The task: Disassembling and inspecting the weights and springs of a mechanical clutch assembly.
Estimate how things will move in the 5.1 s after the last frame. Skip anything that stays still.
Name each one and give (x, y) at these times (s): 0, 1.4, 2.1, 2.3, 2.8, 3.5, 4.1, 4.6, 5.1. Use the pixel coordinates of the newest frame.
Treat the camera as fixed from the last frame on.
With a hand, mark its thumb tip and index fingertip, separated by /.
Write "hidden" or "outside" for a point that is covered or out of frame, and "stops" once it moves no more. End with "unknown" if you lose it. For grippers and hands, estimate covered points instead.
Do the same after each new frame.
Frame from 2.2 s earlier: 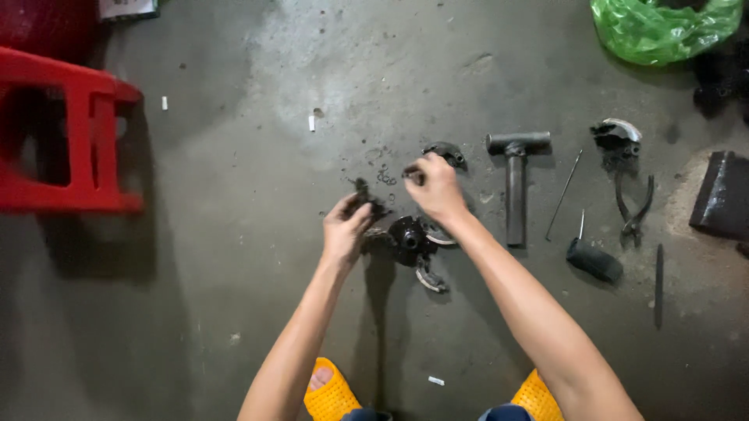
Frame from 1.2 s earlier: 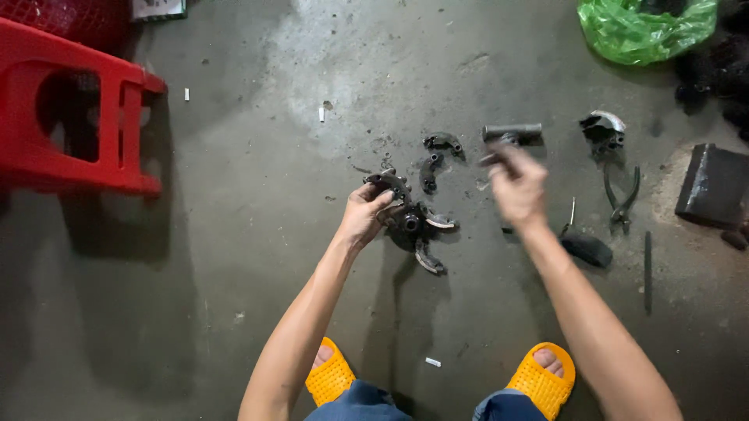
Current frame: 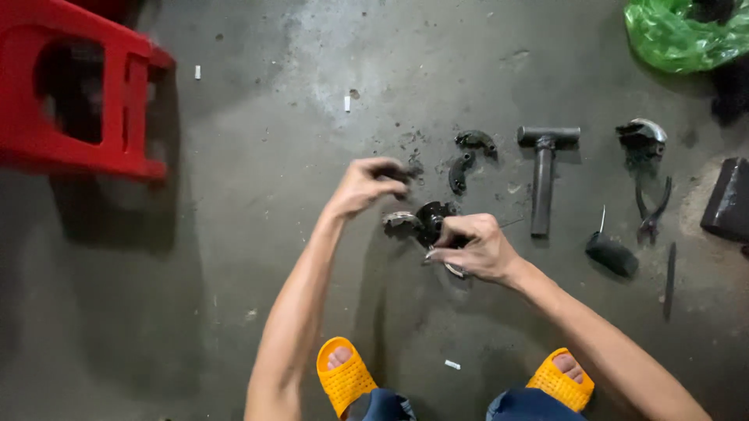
curved black clutch weight: (396, 174) (364, 143) stops
curved black clutch weight: (459, 172) (431, 182) (428, 183) (421, 185) (409, 179) (416, 179) (395, 180) (399, 181) (407, 189)
thin metal rod: (491, 230) (498, 231) (488, 227) (483, 220) (468, 237) hidden hidden (504, 209) (501, 212)
left hand: (403, 188)/(406, 173) (420, 184)/(426, 179) (422, 187)/(422, 178) (414, 187)/(416, 180) (407, 178)/(403, 176) (419, 176)/(410, 175) (388, 182)/(391, 169) (398, 183)/(401, 173) (408, 190)/(410, 174)
right hand: (435, 248)/(449, 240) (454, 199)/(452, 196) (452, 199)/(446, 198) (447, 196)/(441, 194) (454, 197)/(447, 185) (443, 201)/(445, 184) (468, 184)/(463, 171) (438, 194)/(437, 185) (434, 200)/(438, 191)

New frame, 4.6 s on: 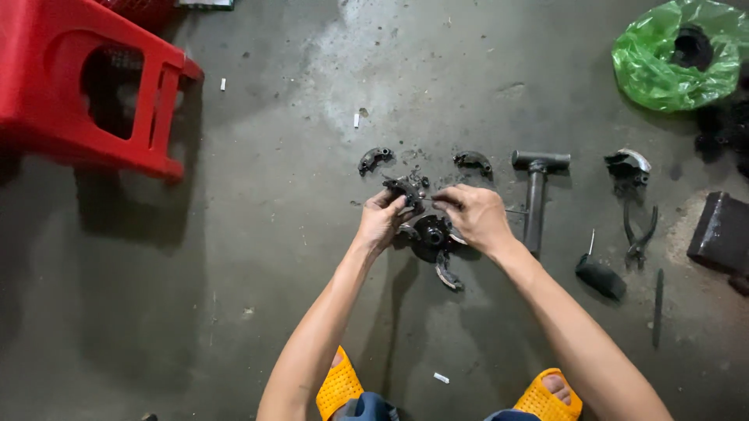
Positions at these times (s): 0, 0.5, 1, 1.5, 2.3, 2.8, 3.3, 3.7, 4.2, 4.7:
curved black clutch weight: (404, 192) (410, 196) (428, 206) (383, 165) (376, 150) stops
curved black clutch weight: (474, 160) (474, 160) (474, 160) (474, 160) (463, 159) (436, 175) (434, 176) (436, 181) (402, 184) (407, 190)
thin metal rod: (494, 208) (491, 212) (499, 215) (499, 222) hidden hidden (481, 214) (475, 222) (482, 211) (489, 200)
left hand: (402, 197)/(406, 188) (411, 203)/(414, 189) (426, 217)/(430, 200) (391, 179)/(391, 162) (379, 173)/(379, 148) (429, 189)/(431, 177) (423, 186)/(430, 178) (431, 195)/(430, 186) (397, 192)/(401, 174) (406, 198)/(410, 180)
right hand: (439, 205)/(438, 197) (434, 210)/(439, 203) (431, 224)/(458, 215) (436, 217)/(456, 214) (468, 173)/(482, 160) (459, 182)/(462, 153) (450, 199)/(447, 196) (446, 207)/(441, 198) (457, 182)/(462, 169) (451, 198)/(445, 189)

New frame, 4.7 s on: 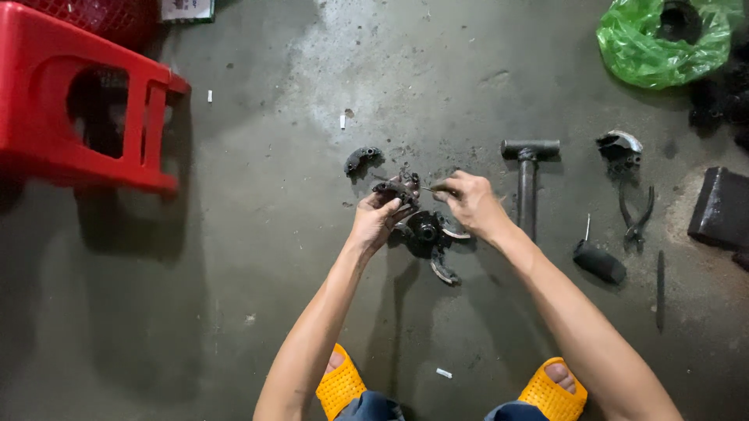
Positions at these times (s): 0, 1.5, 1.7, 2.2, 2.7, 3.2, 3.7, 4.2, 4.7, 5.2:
curved black clutch weight: (364, 161) (364, 161) (364, 161) (364, 161) (364, 161) (364, 161) (364, 161) (382, 171) (401, 181) (667, 209)
curved black clutch weight: (362, 158) (362, 158) (362, 158) (362, 158) (362, 158) (362, 158) (362, 158) (381, 168) (401, 179) (673, 205)
curved black clutch weight: (397, 191) (424, 212) (403, 197) (340, 166) (361, 157) (370, 161) (364, 168) (381, 172) (401, 176) (669, 197)
thin metal rod: (477, 195) (488, 216) (507, 214) (550, 208) (589, 202) (614, 206) stops
left hand: (397, 198)/(400, 180) (419, 234)/(431, 217) (408, 219)/(415, 201) (350, 173)/(345, 164) (363, 167)/(357, 156) (374, 176)/(361, 165) (375, 190)/(355, 157) (335, 200)/(326, 176) (364, 198)/(360, 177) (458, 197)/(471, 161)
right hand: (441, 196)/(434, 187) (430, 237)/(448, 229) (434, 250)/(449, 241) (464, 187)/(458, 180) (566, 199)/(573, 186) (502, 211)/(502, 193) (431, 199)/(423, 187) (383, 186)/(375, 177) (413, 184)/(409, 174) (638, 204)/(648, 190)

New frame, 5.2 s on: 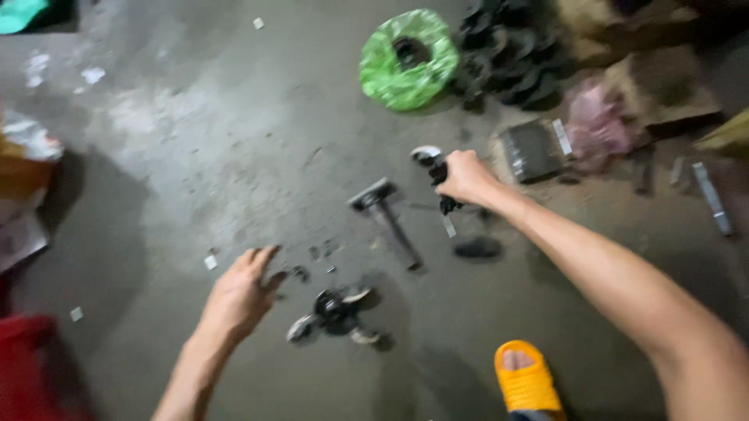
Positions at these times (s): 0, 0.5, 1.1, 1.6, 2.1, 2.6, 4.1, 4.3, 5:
three-shoe clutch assembly: (335, 312) (335, 312) (335, 312) (335, 312) (331, 294) (333, 312) (333, 337) (334, 341) (324, 330)
curved black clutch weight: (445, 189) (495, 105) hidden hidden hidden hidden hidden hidden hidden
curved black clutch weight: (444, 186) (495, 102) hidden hidden hidden hidden hidden hidden hidden
curved black clutch weight: (441, 180) (493, 102) hidden hidden hidden hidden hidden hidden hidden
left hand: (280, 282)/(273, 247) (332, 276)/(323, 244) (302, 308)/(291, 286) (286, 326)/(284, 312) (321, 303)/(318, 298) (327, 329)/(319, 312) (321, 348)/(313, 337) (311, 332)/(309, 321) (311, 320)/(319, 312)
right hand: (438, 192)/(440, 177) (488, 106)/(506, 99) (475, 99)/(497, 84) (391, 246)/(372, 239) (347, 281)/(333, 266) (324, 259)/(324, 250) (346, 311)/(341, 305) (330, 307)/(331, 308) (315, 320)/(307, 313)

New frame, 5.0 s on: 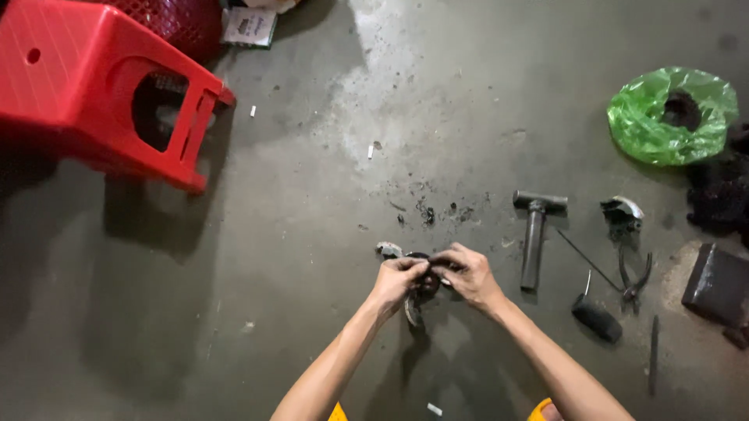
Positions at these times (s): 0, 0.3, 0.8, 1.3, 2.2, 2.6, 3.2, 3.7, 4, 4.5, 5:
three-shoe clutch assembly: (423, 278) (425, 272) (422, 266) (422, 268) (425, 259) (423, 258) (429, 263) (430, 252) (422, 252) stops
left hand: (422, 263)/(428, 263) (424, 260)/(427, 260) (426, 254)/(428, 255) (421, 274)/(420, 268) (413, 269)/(417, 258) (413, 266)/(419, 257) (419, 273)/(424, 261) (430, 267)/(422, 231) (422, 268)/(412, 235) stops
right hand: (437, 267)/(435, 257) (455, 257)/(452, 239) (434, 261)/(434, 247) (452, 257)/(453, 247) (432, 250)/(428, 242) (426, 248)/(424, 245) (499, 211)/(514, 201) (466, 257)/(468, 248) (459, 200)/(462, 182) (440, 243)/(444, 231) (432, 251)/(434, 241)

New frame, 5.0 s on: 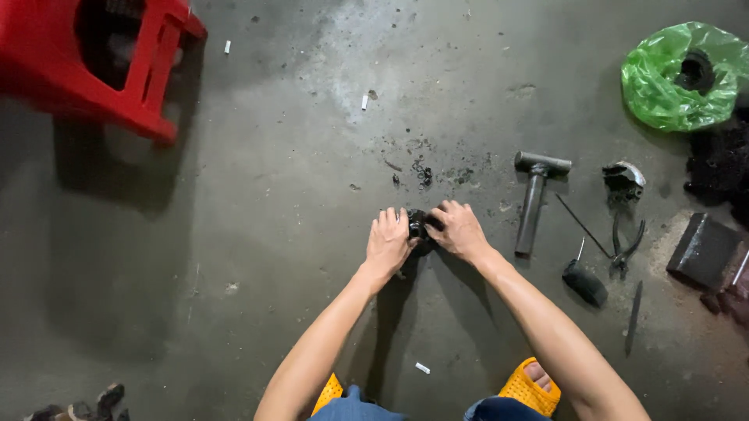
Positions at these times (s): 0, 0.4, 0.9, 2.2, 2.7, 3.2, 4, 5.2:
left hand: (417, 241)/(402, 211) (420, 241)/(405, 209) (421, 241)/(411, 206) (419, 257)/(410, 203) (423, 250)/(410, 200) (416, 249)/(409, 201) (417, 248)/(408, 200) (414, 260)/(408, 209)
right hand: (429, 227)/(430, 217) (441, 219)/(443, 202) (460, 212)/(458, 198) (445, 175)/(445, 165) (434, 221)/(434, 206) (430, 221)/(439, 209) (475, 210)/(490, 205) (454, 218)/(452, 204)

